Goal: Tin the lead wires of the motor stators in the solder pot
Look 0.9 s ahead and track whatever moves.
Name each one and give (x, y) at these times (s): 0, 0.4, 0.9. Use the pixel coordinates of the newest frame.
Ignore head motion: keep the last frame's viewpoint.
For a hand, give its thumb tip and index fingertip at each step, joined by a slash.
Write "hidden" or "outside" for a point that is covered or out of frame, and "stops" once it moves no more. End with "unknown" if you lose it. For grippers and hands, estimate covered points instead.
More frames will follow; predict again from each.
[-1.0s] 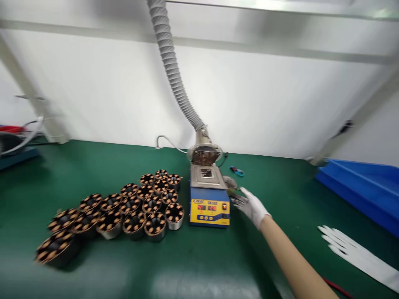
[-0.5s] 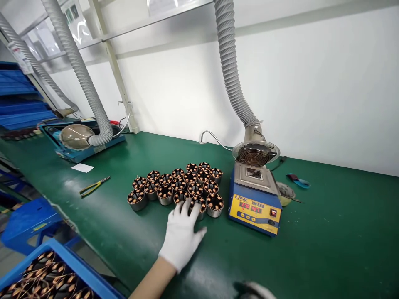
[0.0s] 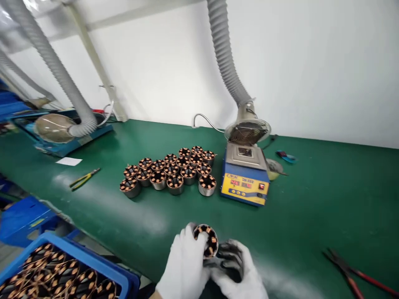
copper-wound motor stator: (205, 241) (218, 281) (216, 284)
left hand: (204, 258)/(205, 234) (225, 286)/(230, 268) (218, 283)/(230, 273)
right hand: (216, 268)/(225, 245) (229, 273)/(229, 268) (230, 267)/(231, 273)

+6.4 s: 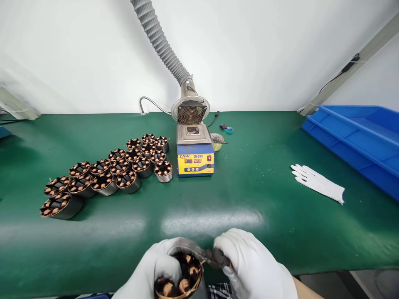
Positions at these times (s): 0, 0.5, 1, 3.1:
red-handled cutting pliers: (217, 258) (230, 231) (224, 259) (221, 256)
right hand: (225, 256)/(219, 261) (229, 224)/(215, 214) (219, 264)/(217, 267) (220, 253)/(218, 263)

